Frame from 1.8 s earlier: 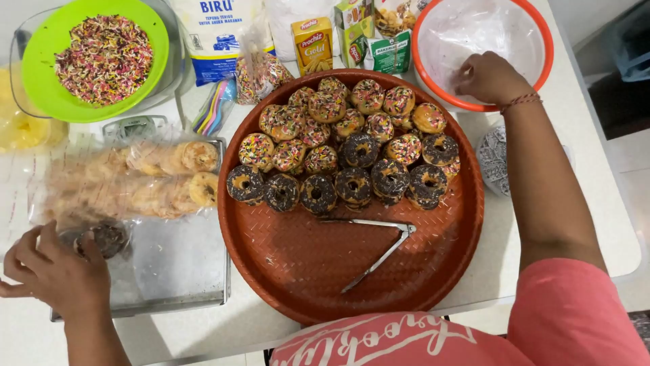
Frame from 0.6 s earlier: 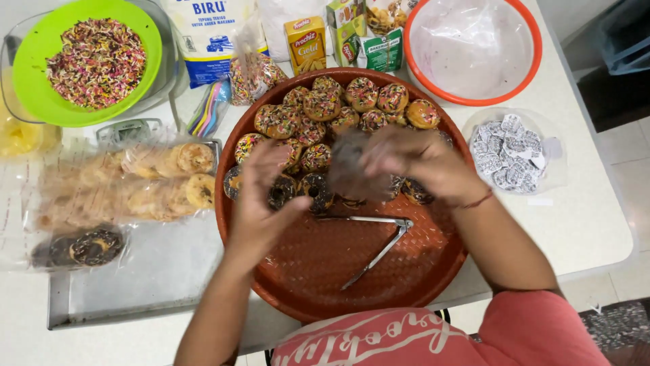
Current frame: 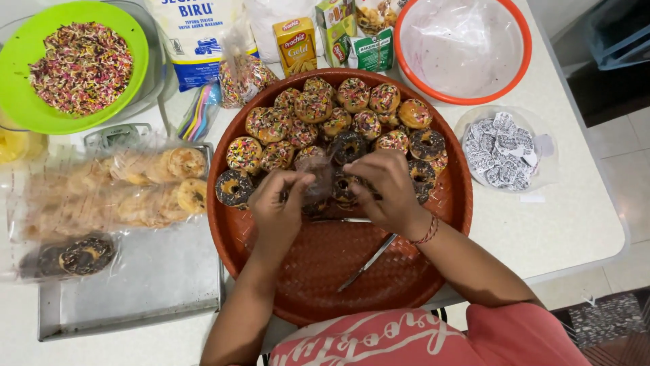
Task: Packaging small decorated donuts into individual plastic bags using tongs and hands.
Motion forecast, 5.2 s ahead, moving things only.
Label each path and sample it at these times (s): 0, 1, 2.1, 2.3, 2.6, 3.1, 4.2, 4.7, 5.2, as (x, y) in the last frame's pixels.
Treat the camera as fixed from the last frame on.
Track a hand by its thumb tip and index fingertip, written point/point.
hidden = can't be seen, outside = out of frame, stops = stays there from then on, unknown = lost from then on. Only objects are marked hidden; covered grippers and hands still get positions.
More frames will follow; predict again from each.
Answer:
metal tongs: (372, 244) (372, 244) (372, 244) (372, 244) (372, 244) (372, 244) (372, 244) (372, 244) (356, 251)
small clear plastic bag: (317, 181) (343, 187) (322, 168) (332, 171) (332, 171) (337, 166) (341, 181) (267, 156) (262, 155)
left hand: (310, 175)/(308, 178) (338, 193)/(341, 184) (267, 153)/(271, 120) (284, 149)/(308, 135) (303, 146)/(299, 131) (316, 148)/(322, 123) (330, 150)/(319, 131) (231, 136)/(238, 130) (223, 138)/(233, 130)
right hand: (352, 187)/(346, 167) (337, 199)/(342, 194) (327, 200)/(313, 182) (328, 198)/(313, 177) (331, 201)/(314, 177) (332, 194)/(321, 160) (326, 211)/(314, 179) (378, 281)/(355, 238) (373, 266)/(367, 234)

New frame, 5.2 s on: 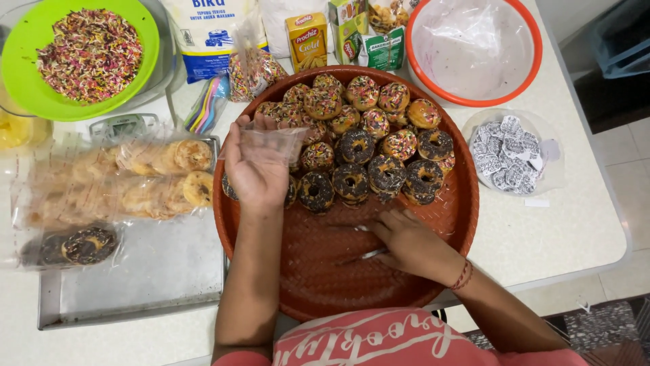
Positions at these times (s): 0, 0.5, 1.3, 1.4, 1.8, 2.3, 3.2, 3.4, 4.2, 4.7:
metal tongs: (372, 241) (421, 139) (392, 106) (390, 108) (393, 115) (356, 154) (344, 139) stops
small clear plastic bag: (272, 146) (269, 144) (268, 147) (268, 146) (265, 145) (265, 143) (281, 126) stops
chocolate sprinkled donut: (356, 146) (356, 146) (355, 107) (353, 109) (354, 110) (311, 157) (301, 128) (304, 127) (290, 127) (278, 122)
left hand: (234, 128)/(244, 120) (233, 127)/(241, 123) (230, 128)/(242, 120) (230, 129)/(242, 121) (228, 128)/(241, 121) (223, 126)/(223, 112) (266, 122)/(238, 104) (282, 125)/(243, 103) (271, 121)/(258, 107) (273, 121)/(263, 108)
right hand: (377, 262)/(372, 230) (435, 161)/(427, 118) (412, 127)/(413, 95) (403, 127)/(405, 96) (408, 138)/(410, 105) (370, 176)/(367, 137) (356, 161)/(360, 125) stops

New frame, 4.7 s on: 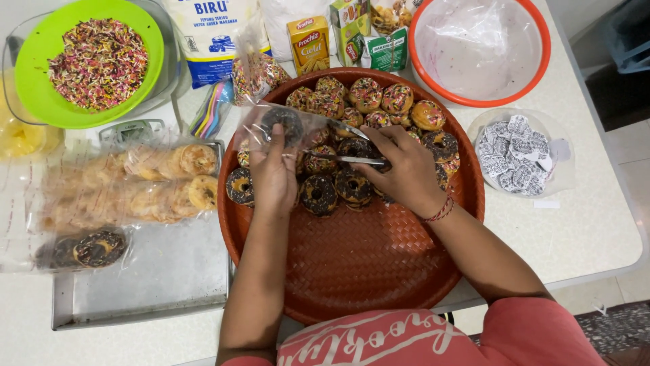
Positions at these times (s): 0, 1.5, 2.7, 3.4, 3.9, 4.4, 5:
metal tongs: (347, 144) (355, 137) (353, 142) (349, 140) (352, 141) (354, 141) (355, 184)
small clear plastic bag: (284, 128) (279, 128) (239, 168) (95, 260) (85, 249) (107, 245) hidden
chocolate sprinkled donut: (280, 126) (274, 124) (220, 160) (113, 261) (103, 249) (118, 245) hidden
left hand: (275, 126)/(266, 113) (266, 124)/(275, 114) (242, 174)/(204, 146) (114, 274)/(87, 264) (92, 257)/(24, 236) (84, 230)/(14, 194) (96, 232)/(82, 211)
right hand: (357, 163)/(362, 128) (365, 148)/(368, 130) (362, 153)/(365, 132) (359, 159)/(366, 126) (360, 163)/(368, 127) (361, 165)/(370, 125) (365, 199)/(360, 161)

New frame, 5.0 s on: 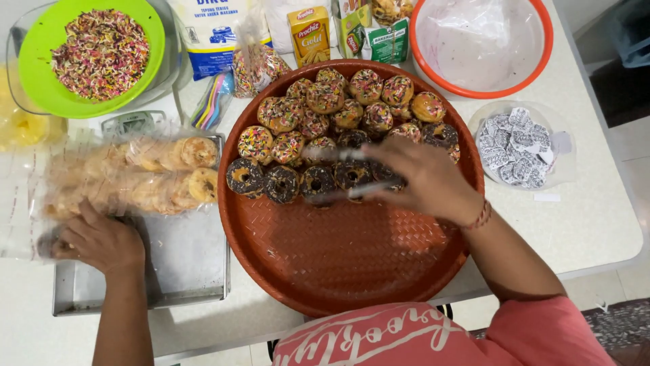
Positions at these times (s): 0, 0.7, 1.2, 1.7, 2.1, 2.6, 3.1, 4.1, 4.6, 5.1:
metal tongs: (355, 173) (371, 233) (383, 234) stops
small clear plastic bag: hidden hidden hidden (470, 31) (363, 150) (349, 147) (346, 144) (339, 156) (347, 156) (294, 143)
left hand: (98, 223)/(84, 201) (96, 219)/(70, 202) (116, 213)/(69, 203) (177, 193)/(126, 190) (357, 161)/(333, 103) (331, 146)/(330, 144) (331, 143)/(333, 141) (292, 137)/(302, 120) (329, 144)/(319, 126) (267, 133)/(263, 129)
right hand: (365, 190)/(360, 150) (379, 258)/(369, 208) (455, 53)/(468, 29) (471, 24)/(462, 28) (368, 137)/(347, 139) (373, 133)/(379, 107) (351, 152)/(351, 132) (332, 175)/(321, 150) (326, 176)/(312, 163) (393, 259)/(380, 212)

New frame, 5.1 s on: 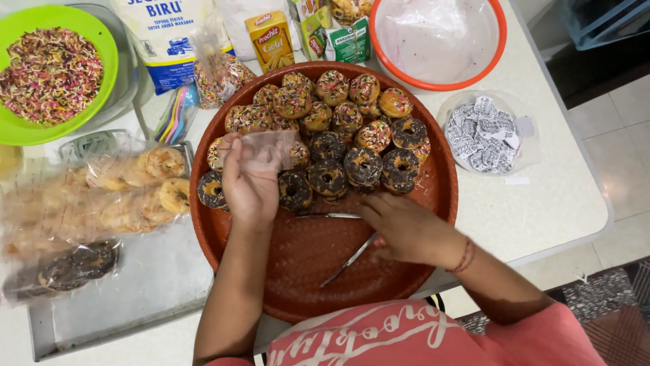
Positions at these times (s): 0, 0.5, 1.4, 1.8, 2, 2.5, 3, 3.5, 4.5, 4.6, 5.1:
metal tongs: (355, 234) (378, 231) (461, 144) (371, 147) (345, 150) (324, 140) (325, 149) (331, 149) (325, 149) (323, 149) (319, 149)
small clear plastic bag: (264, 151) (257, 151) (242, 151) (237, 147) (236, 145) (245, 139) (245, 142) (248, 140) (247, 138) (246, 137) (264, 134)
chocolate sprinkled donut: (408, 132) (408, 132) (408, 132) (320, 142) (287, 146) (271, 131) (267, 140) stops
left hand: (235, 143)/(231, 139) (229, 142)/(230, 136) (220, 144)/(222, 140) (209, 145)/(215, 138) (208, 145)/(211, 137) (213, 144)/(204, 136) (224, 145)/(193, 122) (242, 145)/(219, 111) (250, 132)/(223, 121) (250, 133)/(222, 119) (273, 142)/(246, 124)
right hand: (373, 256)/(357, 212) (385, 244)/(381, 220) (482, 162)/(482, 138) (402, 171)/(400, 135) (374, 168)/(372, 135) (355, 158)/(356, 131) (347, 168)/(347, 138) stops

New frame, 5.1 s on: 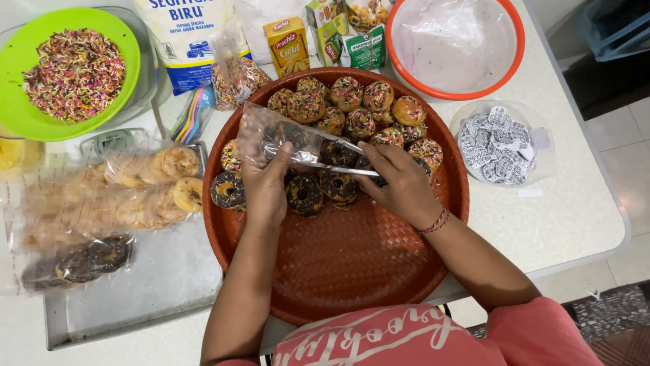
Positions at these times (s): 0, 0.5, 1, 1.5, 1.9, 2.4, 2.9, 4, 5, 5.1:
metal tongs: (333, 155) (341, 156) (342, 159) (345, 160) (338, 160) (337, 170) (348, 240) (360, 243) stops
small clear plastic bag: (278, 137) (267, 139) (286, 143) (236, 186) (107, 291) (108, 253) stops
chocolate sprinkled donut: (283, 141) (267, 140) (274, 140) (228, 184) (122, 288) (121, 250) stops
small clear plastic bag: hidden hidden hidden hidden hidden hidden hidden (433, 61) (317, 162) (312, 168)
left hand: (287, 146)/(261, 127) (253, 140)/(241, 129) (280, 143)/(264, 129) (244, 198)/(219, 173) (117, 291)/(102, 265) (112, 242)/(75, 228) (111, 247)/(62, 227) (87, 251)/(68, 233) (315, 161)/(315, 164) (314, 162)/(314, 169)
right hand: (358, 173)/(360, 147) (359, 173)/(362, 146) (357, 176)/(360, 153) (355, 175)/(358, 150) (353, 177)/(359, 148) (355, 185)/(360, 155) (366, 259)/(356, 222) (447, 58)/(446, 67) (369, 136)/(355, 136) (365, 145)/(356, 134)

